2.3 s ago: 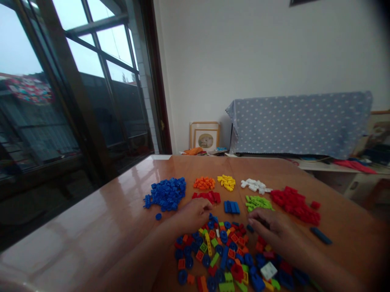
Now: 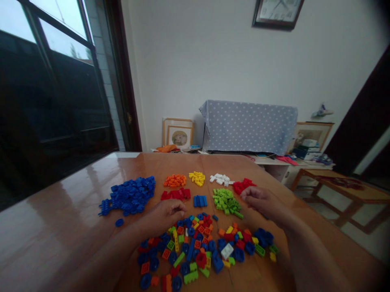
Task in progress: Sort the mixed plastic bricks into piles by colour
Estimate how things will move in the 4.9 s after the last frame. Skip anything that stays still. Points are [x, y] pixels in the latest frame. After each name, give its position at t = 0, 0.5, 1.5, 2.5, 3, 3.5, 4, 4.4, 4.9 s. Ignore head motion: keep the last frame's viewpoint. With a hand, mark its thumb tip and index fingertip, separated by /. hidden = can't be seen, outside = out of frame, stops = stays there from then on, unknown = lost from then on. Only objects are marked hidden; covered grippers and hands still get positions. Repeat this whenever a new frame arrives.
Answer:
small red brick: [229, 237] [228, 236] [207, 223] [164, 196] hidden hidden hidden hidden hidden
left hand: [185, 214]/[186, 215] [187, 221]/[191, 217] [203, 232]/[205, 224] [163, 200]/[167, 201] [177, 208]/[182, 208] [191, 228]/[199, 228] [191, 226]/[196, 227] [190, 220]/[195, 222] [190, 221]/[195, 223]
right hand: [245, 200]/[244, 202] [234, 238]/[234, 234] [210, 218]/[212, 225] [220, 202]/[218, 207] [228, 206]/[228, 210] [243, 221]/[244, 223] [245, 242]/[243, 242] [244, 241]/[239, 237] [242, 245]/[234, 238]

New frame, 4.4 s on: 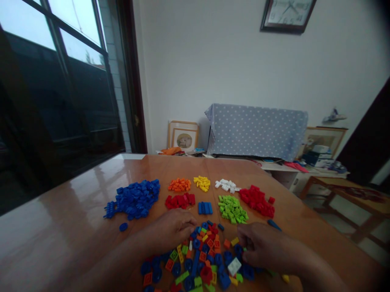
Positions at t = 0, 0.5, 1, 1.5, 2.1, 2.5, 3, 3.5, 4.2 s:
left hand: [196, 229]/[201, 231] [196, 230]/[201, 233] [185, 217]/[190, 218] [182, 198]/[186, 197] [185, 206]/[189, 205] [185, 205]/[188, 206] [185, 205]/[187, 206] [187, 207]/[189, 206] [188, 208]/[190, 208]
right hand: [253, 255]/[248, 251] [251, 260]/[242, 251] [248, 243]/[244, 241] [254, 244]/[255, 247] [242, 255]/[249, 261] [253, 225]/[258, 232] [272, 207]/[274, 209] [274, 207]/[276, 210] [258, 254]/[256, 249]

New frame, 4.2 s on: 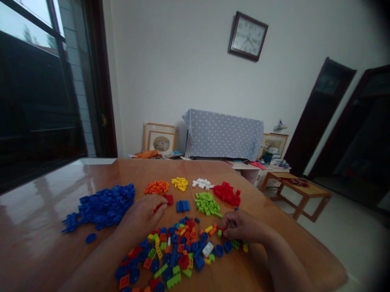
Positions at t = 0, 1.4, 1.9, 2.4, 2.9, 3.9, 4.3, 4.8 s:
round blue brick: hidden hidden hidden hidden hidden [237, 232] [232, 224] [218, 224]
left hand: [166, 207]/[169, 207] [166, 207]/[167, 209] [165, 208]/[167, 210] [165, 209]/[167, 210] [165, 209]/[167, 210] [162, 208]/[164, 210] [163, 210]/[163, 213] [163, 211]/[163, 214]
right hand: [227, 237]/[226, 234] [242, 210]/[245, 212] [242, 212]/[244, 216] unknown

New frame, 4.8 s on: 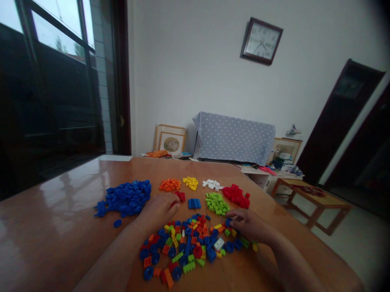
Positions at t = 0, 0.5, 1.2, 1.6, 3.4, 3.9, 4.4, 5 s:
round blue brick: [228, 222] [250, 228] [236, 224] [226, 220] hidden hidden hidden hidden
left hand: [179, 205]/[179, 208] [179, 205]/[179, 207] [179, 205]/[177, 209] [184, 211]/[186, 211] [125, 189]/[123, 186] [139, 185]/[133, 182] [161, 186]/[158, 185] [175, 193]/[174, 194]
right hand: [233, 223]/[227, 218] [252, 225]/[253, 230] [243, 223]/[240, 222] [227, 225]/[224, 222] [239, 190]/[234, 192] [238, 199]/[240, 205] [229, 219]/[237, 221] [234, 222]/[236, 221]

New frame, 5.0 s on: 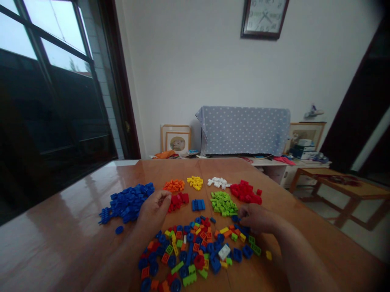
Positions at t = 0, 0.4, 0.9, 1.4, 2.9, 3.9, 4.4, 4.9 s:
round blue brick: hidden hidden hidden [240, 224] [205, 223] hidden hidden hidden
round blue brick: hidden hidden hidden hidden hidden [213, 215] [213, 215] [201, 224]
left hand: [171, 197]/[172, 198] [178, 202]/[179, 206] [178, 203]/[180, 207] [178, 203]/[180, 207] [202, 232]/[212, 214] [134, 199]/[137, 201] [149, 196]/[150, 188] [207, 235]/[209, 222]
right hand: [243, 224]/[244, 223] [237, 221]/[242, 220] [251, 227]/[245, 222] [250, 227]/[240, 223] [207, 228]/[205, 224] [212, 212]/[212, 211] [211, 212]/[210, 212] [203, 220]/[202, 224]

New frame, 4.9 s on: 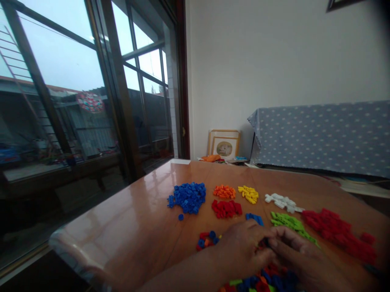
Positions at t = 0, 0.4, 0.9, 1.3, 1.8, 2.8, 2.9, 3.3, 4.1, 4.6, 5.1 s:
round blue brick: hidden [277, 236] [281, 235] [276, 237] [267, 240] hidden hidden hidden hidden hidden hidden
small blue brick: hidden hidden hidden hidden hidden [212, 235] [212, 235] [212, 235] [213, 230] [193, 196] hidden
left hand: [277, 259]/[279, 244] [251, 227]/[251, 219] [192, 194]/[189, 191] [233, 210]/[232, 201] [274, 256]/[276, 237] [190, 195]/[189, 193] [190, 194]/[190, 191] [206, 199]/[209, 196] [211, 233]/[213, 232] [193, 199]/[194, 198] [192, 197]/[195, 195]
right hand: [270, 238]/[265, 242] [278, 233]/[277, 236] [281, 230]/[281, 236] [279, 236]/[273, 233] [274, 238]/[273, 244] [284, 229]/[281, 236] [286, 228]/[283, 237] [288, 227]/[286, 238] [284, 228]/[285, 242] stops

